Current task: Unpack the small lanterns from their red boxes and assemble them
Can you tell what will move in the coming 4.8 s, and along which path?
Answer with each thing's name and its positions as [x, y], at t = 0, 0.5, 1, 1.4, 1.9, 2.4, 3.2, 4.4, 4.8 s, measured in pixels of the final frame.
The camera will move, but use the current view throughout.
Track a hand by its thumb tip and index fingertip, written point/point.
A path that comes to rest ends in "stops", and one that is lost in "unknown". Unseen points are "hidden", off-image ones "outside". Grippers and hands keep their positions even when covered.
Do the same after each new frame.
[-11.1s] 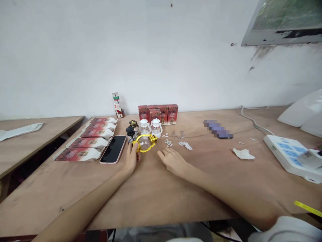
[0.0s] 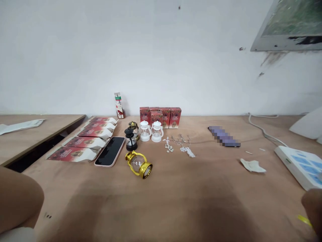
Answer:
gold mini lantern: [139, 165] [142, 167] [148, 174] [150, 174] [153, 178] [150, 173] [149, 168] [151, 171] [152, 172]
small white battery cover: [147, 172] [148, 171] [153, 174] [155, 175] [158, 175] [162, 175] hidden hidden hidden

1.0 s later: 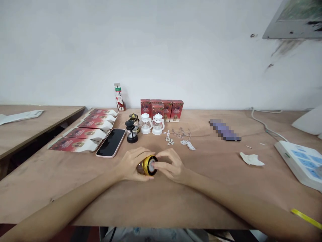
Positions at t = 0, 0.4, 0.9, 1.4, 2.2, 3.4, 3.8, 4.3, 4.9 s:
small white battery cover: [152, 166] [154, 167] [157, 167] [160, 167] hidden hidden hidden hidden hidden
left hand: [154, 178]/[157, 156] [154, 177]/[155, 157] [157, 180]/[155, 161] [155, 177]/[153, 156] [153, 175]/[152, 150] [154, 170]/[156, 152] [155, 177]/[154, 155] [152, 179]/[156, 158] [153, 176]/[155, 156]
right hand: [157, 166]/[153, 166] [158, 167]/[151, 166] [158, 172]/[154, 172] [163, 166]/[159, 168] [180, 139]/[179, 139] [158, 164]/[156, 164] [159, 166]/[154, 167] [155, 180]/[155, 169] [154, 175]/[156, 169]

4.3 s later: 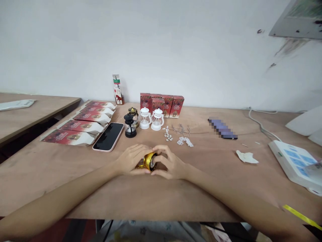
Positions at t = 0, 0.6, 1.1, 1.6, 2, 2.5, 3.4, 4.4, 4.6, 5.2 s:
gold mini lantern: [147, 161] [147, 159] [147, 158] [147, 157] [147, 155] [147, 153] [138, 135] [144, 125] stops
red lantern box: [158, 105] [158, 105] [158, 105] [158, 105] [158, 105] [158, 105] [158, 105] [158, 104] [158, 103] [169, 107]
left hand: [150, 173]/[155, 152] [151, 171]/[153, 151] [150, 169]/[153, 150] [150, 167]/[152, 149] [150, 164]/[151, 148] [149, 159]/[151, 145] [151, 142]/[157, 138] [152, 141]/[156, 144] [156, 147]/[158, 146] [155, 150]/[158, 147]
right hand: [152, 174]/[153, 164] [152, 170]/[154, 164] [152, 169]/[152, 162] [153, 167]/[153, 160] [153, 163]/[154, 161] [153, 163]/[154, 155] [152, 149]/[153, 145] [167, 100]/[157, 93] [162, 99]/[156, 99] [168, 103]/[175, 97]

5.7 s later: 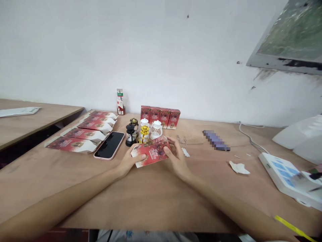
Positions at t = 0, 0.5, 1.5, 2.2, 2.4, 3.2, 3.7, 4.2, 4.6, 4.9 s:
red lantern box: [151, 153] [148, 155] [147, 150] [145, 142] [148, 144] [158, 153] [160, 152] [166, 149] [167, 147] [166, 150]
left hand: [146, 156]/[144, 146] [143, 154]/[142, 148] [143, 158]/[137, 145] [133, 141]/[140, 144] [136, 143]/[143, 146] [143, 152]/[145, 150] [144, 155]/[142, 153] [138, 153]/[144, 150] [144, 168]/[146, 167] [140, 167]/[140, 169]
right hand: [165, 146]/[165, 138] [176, 147]/[171, 140] unknown

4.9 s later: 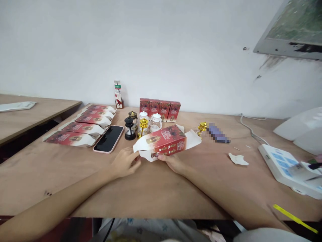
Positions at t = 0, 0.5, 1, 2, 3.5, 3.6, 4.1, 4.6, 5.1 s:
red lantern box: [165, 143] [164, 130] [156, 126] [51, 168] [55, 154] stops
gold mini lantern: [201, 130] [201, 130] [201, 130] [201, 130] hidden [197, 135] [170, 130] [146, 150] [149, 146]
left hand: [140, 160]/[139, 162] [141, 163]/[148, 161] [142, 162]/[150, 154] [150, 186]/[156, 185] [153, 179]/[162, 164] [154, 179]/[162, 164] [150, 160]/[155, 150] [144, 148]/[146, 143] [147, 154]/[142, 146]
right hand: [158, 157]/[155, 147] [170, 136]/[159, 133] [160, 132]/[152, 131] [47, 165]/[49, 150] unknown

